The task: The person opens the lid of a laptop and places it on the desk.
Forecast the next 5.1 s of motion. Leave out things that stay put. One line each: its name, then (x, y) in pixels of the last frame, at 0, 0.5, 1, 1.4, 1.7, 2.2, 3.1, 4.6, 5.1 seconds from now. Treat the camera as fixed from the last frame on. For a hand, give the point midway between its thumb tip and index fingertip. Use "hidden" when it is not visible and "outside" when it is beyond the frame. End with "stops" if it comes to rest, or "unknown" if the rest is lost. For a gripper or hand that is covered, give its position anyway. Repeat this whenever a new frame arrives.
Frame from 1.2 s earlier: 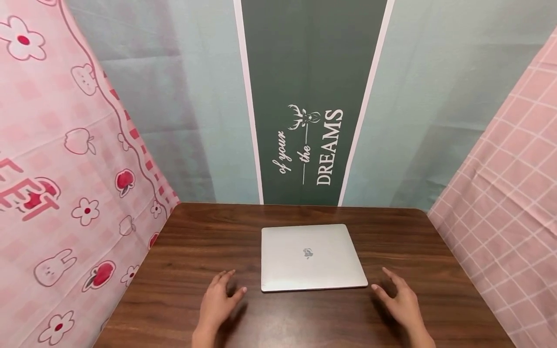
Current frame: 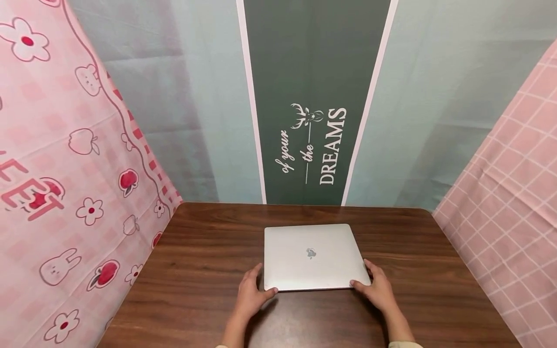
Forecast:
silver laptop: (312, 257) (313, 257) (312, 257) (313, 258) (311, 260) (309, 264) (310, 275) stops
left hand: (273, 280) (280, 282) (277, 283) (274, 283) (269, 288) (268, 292) (266, 302) stops
right hand: (366, 274) (367, 276) (365, 278) (366, 279) (366, 286) (366, 294) (371, 306) (319, 308) (319, 307)

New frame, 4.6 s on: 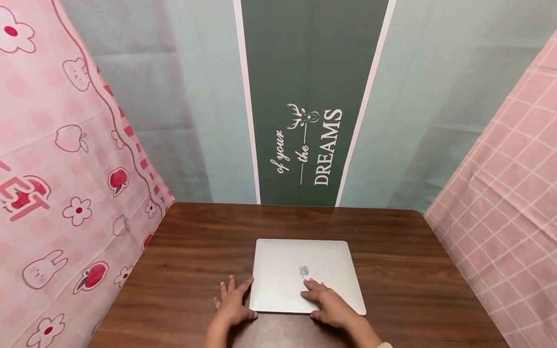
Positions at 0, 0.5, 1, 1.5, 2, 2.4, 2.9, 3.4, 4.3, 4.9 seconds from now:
right hand: (314, 309) (314, 308) (317, 307) (318, 296) (318, 281) (319, 267) (335, 256) (354, 249) (366, 240) (364, 220)

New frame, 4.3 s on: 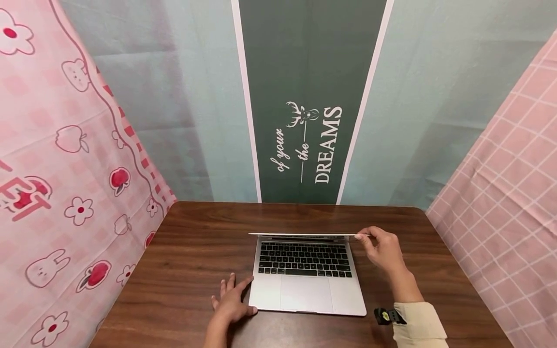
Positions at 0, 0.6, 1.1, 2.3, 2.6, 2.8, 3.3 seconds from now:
silver laptop: (305, 271) (306, 264) (306, 259) (305, 252) stops
right hand: (366, 238) (364, 218) (364, 209) (358, 191) (358, 187) stops

